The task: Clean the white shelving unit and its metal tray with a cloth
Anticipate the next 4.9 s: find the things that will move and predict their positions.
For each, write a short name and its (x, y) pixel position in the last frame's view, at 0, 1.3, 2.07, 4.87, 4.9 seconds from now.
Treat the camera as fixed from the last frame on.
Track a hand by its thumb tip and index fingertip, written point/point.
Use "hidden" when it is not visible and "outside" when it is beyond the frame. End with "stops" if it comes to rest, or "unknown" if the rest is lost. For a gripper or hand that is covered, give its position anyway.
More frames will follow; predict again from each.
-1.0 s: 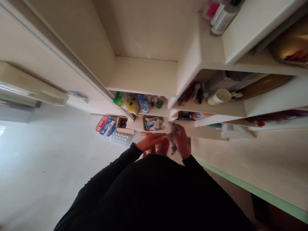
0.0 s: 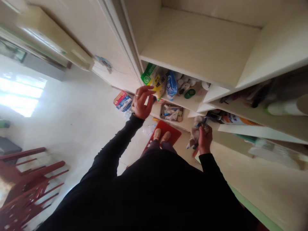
left hand: (150, 93)/(154, 92) (142, 84)/(139, 81) (143, 81)/(138, 81) (169, 108)/(172, 106) (169, 108)/(172, 106)

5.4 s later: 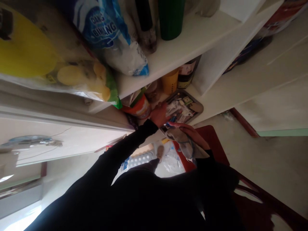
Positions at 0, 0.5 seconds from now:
left hand: (171, 116)/(167, 105) (177, 123)/(172, 109)

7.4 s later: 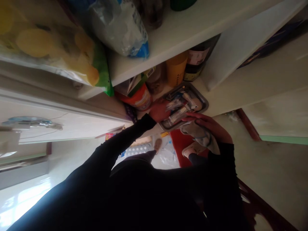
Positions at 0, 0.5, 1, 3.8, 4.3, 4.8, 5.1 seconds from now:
grey-white cleaning cloth: (200, 135) (196, 136) hidden hidden hidden (211, 115) (210, 115)
left hand: (168, 110)/(169, 105) (164, 104)/(167, 101) (177, 116)/(180, 107) (195, 104)/(191, 105) (196, 102)/(194, 103) (172, 100)/(175, 101) (180, 89)/(181, 92)

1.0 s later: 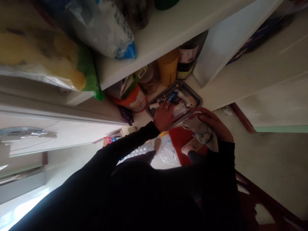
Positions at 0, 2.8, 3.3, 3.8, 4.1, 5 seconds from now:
left hand: (173, 115)/(175, 106) (190, 102)/(186, 103) (191, 100)/(189, 101) (167, 99)/(170, 100) (174, 88)/(175, 91) (175, 87)/(176, 88)

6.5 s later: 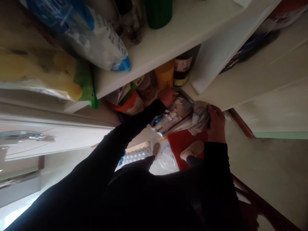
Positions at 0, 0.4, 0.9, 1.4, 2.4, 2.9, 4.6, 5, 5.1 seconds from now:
grey-white cleaning cloth: (200, 117) (200, 117) (200, 116) (201, 116) (203, 116) (205, 116) (220, 119) (191, 101) (194, 107)
left hand: (174, 96)/(176, 99) (174, 95)/(175, 97) (170, 87)/(175, 94) (174, 95)/(174, 98) (176, 89)/(176, 92) (181, 99)/(181, 100) (185, 113)/(180, 102) stops
right hand: (207, 105)/(207, 106) (209, 106)/(209, 108) (209, 105)/(209, 107) (209, 106)/(209, 107) (212, 105)/(211, 106) (212, 105)/(212, 106) (217, 115)/(211, 116) (193, 103)/(186, 100) (194, 107)/(188, 106)

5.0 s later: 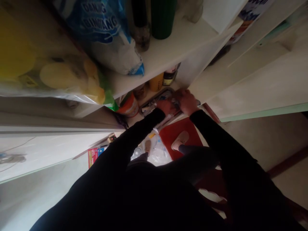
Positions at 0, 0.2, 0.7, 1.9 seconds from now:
grey-white cleaning cloth: (179, 98) (181, 103) (188, 116) (177, 124)
right hand: (181, 100)/(175, 97) (182, 103)/(177, 102) (192, 111)/(185, 108) (184, 124)/(181, 115)

